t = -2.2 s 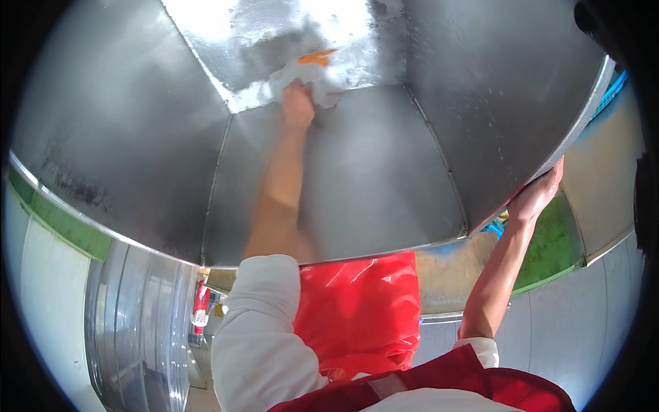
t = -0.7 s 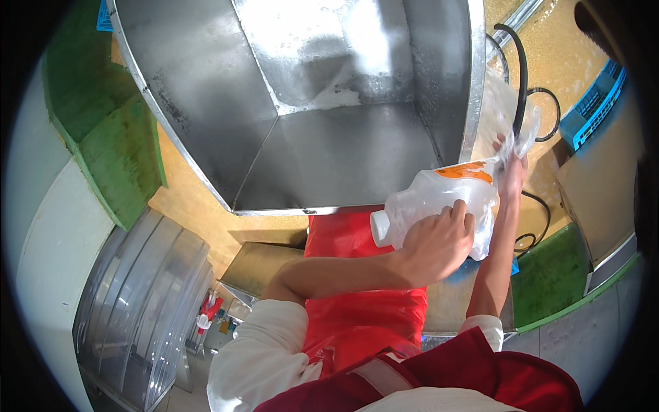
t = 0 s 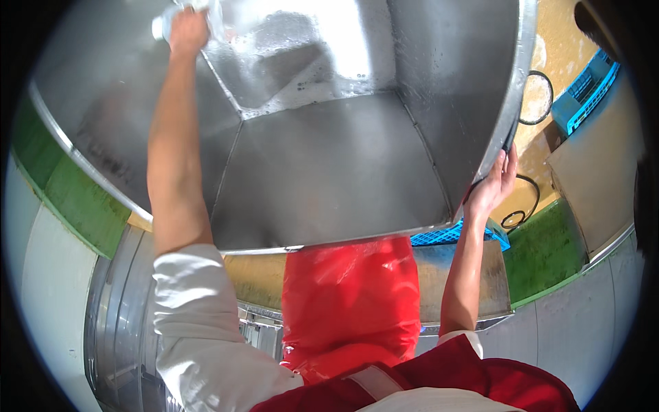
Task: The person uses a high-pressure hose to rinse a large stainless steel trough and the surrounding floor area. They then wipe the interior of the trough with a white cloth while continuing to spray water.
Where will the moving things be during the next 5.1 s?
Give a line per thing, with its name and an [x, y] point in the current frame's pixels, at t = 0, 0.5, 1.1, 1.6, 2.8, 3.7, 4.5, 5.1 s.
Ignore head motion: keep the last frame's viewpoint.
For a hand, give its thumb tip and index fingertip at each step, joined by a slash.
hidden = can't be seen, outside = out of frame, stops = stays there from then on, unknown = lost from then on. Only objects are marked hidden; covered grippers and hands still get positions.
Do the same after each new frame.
translucent plastic jug scoop with orange label: [196, 21] [371, 57] [415, 224] [504, 293] [363, 86] [498, 293] [258, 103] [350, 82]
long black rubber hose: [511, 142] [510, 137] [508, 122] [553, 121] [501, 118] [544, 134] [516, 125] [522, 145]
left hand: [199, 26]/[204, 9] [375, 66]/[377, 61] [368, 224]/[380, 188] [507, 300]/[495, 287] [342, 95]/[347, 87] [494, 297]/[488, 286] [245, 133]/[240, 123] [357, 95]/[354, 91]
right hand: [503, 151]/[508, 140] [498, 158]/[503, 148] [499, 156]/[499, 143] [530, 172]/[519, 159] [492, 160]/[496, 150] [536, 174]/[522, 161] [484, 158]/[488, 148] [486, 193]/[510, 178]

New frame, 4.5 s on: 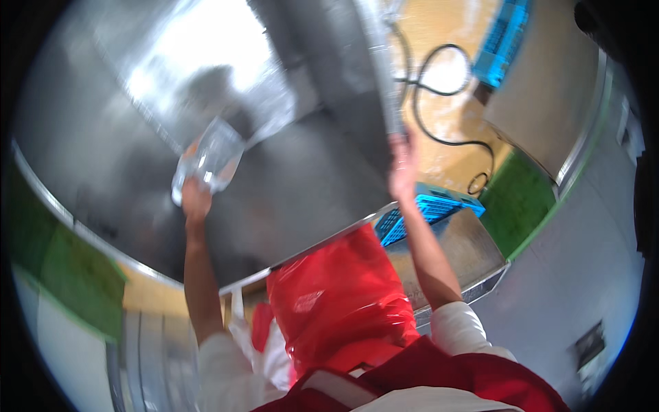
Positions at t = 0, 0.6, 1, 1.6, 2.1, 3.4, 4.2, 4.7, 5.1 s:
translucent plastic jug scoop with orange label: [209, 160] [286, 122] [326, 146] [410, 239] [297, 202] [358, 198] [264, 144] [297, 162] [301, 167]
long black rubber hose: [415, 98] [426, 112] [433, 121] [428, 83] [416, 93] [439, 99] [515, 226] [522, 290] [521, 335]
left hand: [206, 188]/[199, 181] [289, 127]/[286, 124] [292, 153]/[295, 146] [414, 240]/[411, 239] [286, 237]/[278, 217] [431, 259]/[421, 237] [379, 316]/[368, 288] [357, 376]/[358, 360] [310, 382]/[308, 369]
right hand: [396, 136]/[401, 127] [413, 162]/[429, 142] [403, 137]/[405, 125] [443, 127]/[423, 119] [417, 130]/[412, 121] [436, 148]/[424, 145] [567, 244]/[570, 227] unknown

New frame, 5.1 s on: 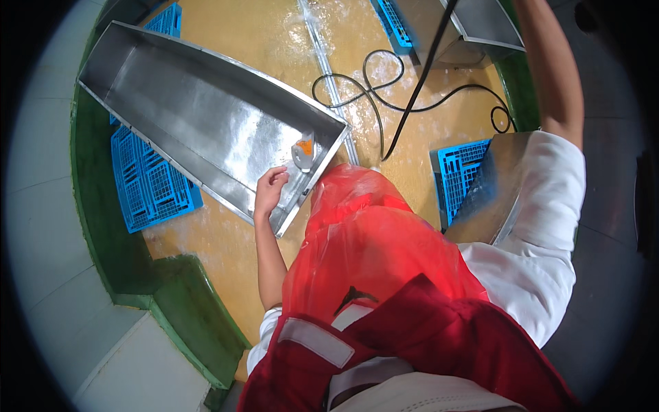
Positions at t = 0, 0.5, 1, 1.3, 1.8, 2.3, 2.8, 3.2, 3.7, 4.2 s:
long black rubber hose: [399, 81] [429, 91] [373, 103] [371, 113] [357, 105] [387, 97] [353, 117] [365, 118] [383, 178] [363, 182]
left hand: [286, 175]/[286, 170] [334, 114]/[336, 113] [356, 2]/[359, 8] [345, 17]/[353, 20] [303, 16]/[311, 15] [349, 32]/[357, 38] [225, 10]/[226, 15] [82, 166]/[90, 161] [232, 180]/[233, 183] [234, 209]/[235, 213]

